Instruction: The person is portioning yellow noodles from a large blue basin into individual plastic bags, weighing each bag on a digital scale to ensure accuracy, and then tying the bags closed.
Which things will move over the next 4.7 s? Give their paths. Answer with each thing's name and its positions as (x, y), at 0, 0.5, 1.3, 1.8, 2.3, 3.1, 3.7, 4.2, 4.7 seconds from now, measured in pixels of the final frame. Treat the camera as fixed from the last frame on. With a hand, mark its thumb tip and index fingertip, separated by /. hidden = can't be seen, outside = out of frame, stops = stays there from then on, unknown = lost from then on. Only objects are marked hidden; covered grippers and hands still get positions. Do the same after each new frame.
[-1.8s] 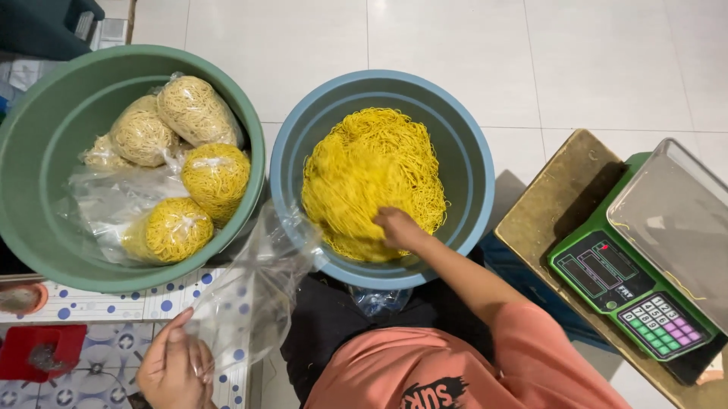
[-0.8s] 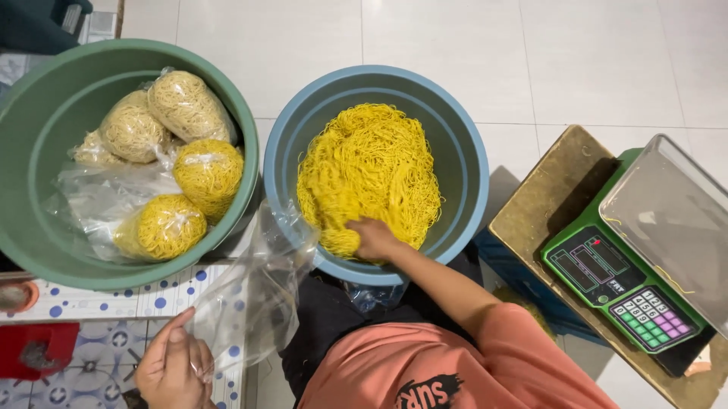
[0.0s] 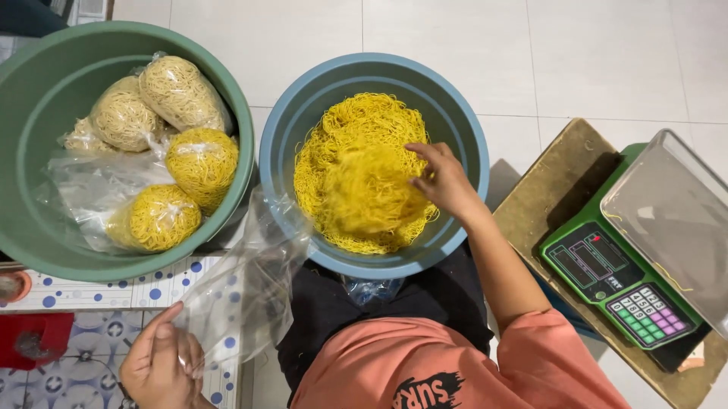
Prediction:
empty clear plastic bag: (245, 284) (246, 278) (251, 278) (255, 270) (253, 266) (251, 271) (258, 274) (259, 266) (267, 270)
loose yellow noodles: (370, 182) (366, 176) (390, 166) (399, 156) (372, 180) (399, 162) (438, 119) (383, 165) (372, 178)
left hand: (165, 325)/(176, 308) (169, 316)/(181, 300) (173, 321)/(184, 304) (177, 313)/(189, 295) (174, 311)/(186, 292) (173, 316)/(185, 296) (176, 315)/(188, 296) (179, 310)/(192, 292) (188, 309)/(196, 292)
right hand: (414, 185)/(407, 145) (374, 144)/(393, 100) (429, 181)/(433, 156) (418, 181)/(423, 132) (427, 132)/(435, 92) (439, 137)/(450, 129) (479, 52)/(495, 15) (450, 77)/(459, 35) (385, 174)/(380, 143)

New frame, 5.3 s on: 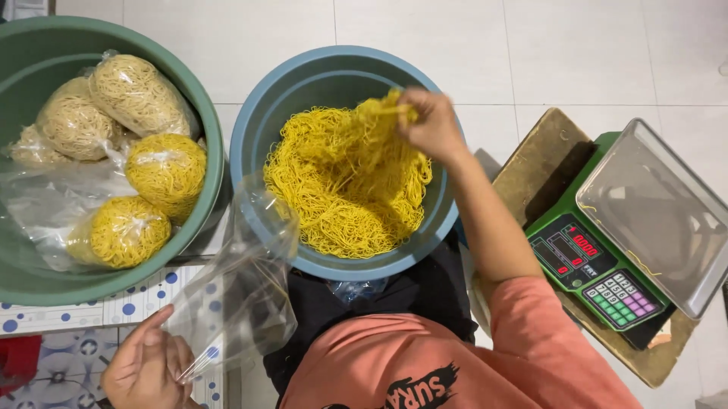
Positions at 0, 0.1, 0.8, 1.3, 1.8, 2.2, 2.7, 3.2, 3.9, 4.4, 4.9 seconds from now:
empty clear plastic bag: (241, 282) (242, 284) (240, 281) (242, 280) (242, 283) (247, 282) (250, 282) (272, 264) (335, 246) (335, 240) (302, 248)
loose yellow noodles: (364, 168) (364, 162) (344, 164) (367, 141) (369, 143) (367, 152) (347, 175) (357, 173) (369, 174) (358, 184) (363, 195)
left hand: (157, 332)/(164, 312) (158, 332)/(166, 312) (157, 334)/(168, 313) (158, 333)/(166, 313) (160, 333)/(169, 312) (164, 332)/(172, 311) (167, 331)/(174, 313) (218, 309)/(220, 289) (375, 207)/(356, 178) (343, 212)/(334, 215) (302, 221)/(296, 204)
right hand: (397, 122)/(396, 123) (394, 105)/(387, 76) (344, 194)/(333, 163) (414, 102)/(402, 75) (410, 75)/(410, 61) (408, 79)/(408, 58) (389, 142)/(381, 122) (381, 166)/(374, 150) (392, 167)/(394, 169) (375, 215)/(380, 181) (431, 201)/(436, 173)

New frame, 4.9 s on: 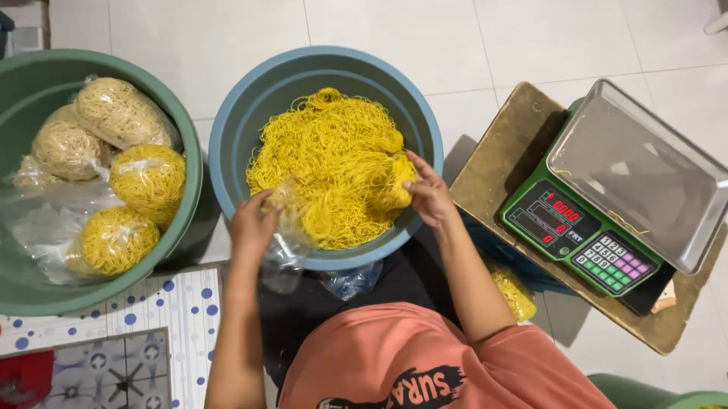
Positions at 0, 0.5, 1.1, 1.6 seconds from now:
empty clear plastic bag: (284, 236) (296, 221) (271, 234) (303, 231)
left hand: (282, 211)/(275, 195) (359, 231)/(351, 225) (228, 211)/(230, 214) (360, 272)/(354, 263)
right hand: (407, 179)/(410, 151) (358, 232)/(362, 199) (448, 168)/(457, 159) (352, 213)/(354, 221)

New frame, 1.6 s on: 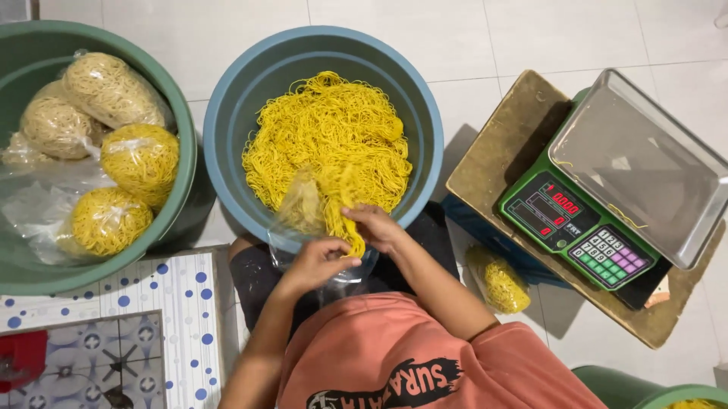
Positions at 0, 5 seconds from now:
loose yellow noodles: (332, 170) (329, 153)
left hand: (354, 264)/(349, 255) outside
right hand: (348, 205)/(350, 213) (354, 207)/(357, 200)

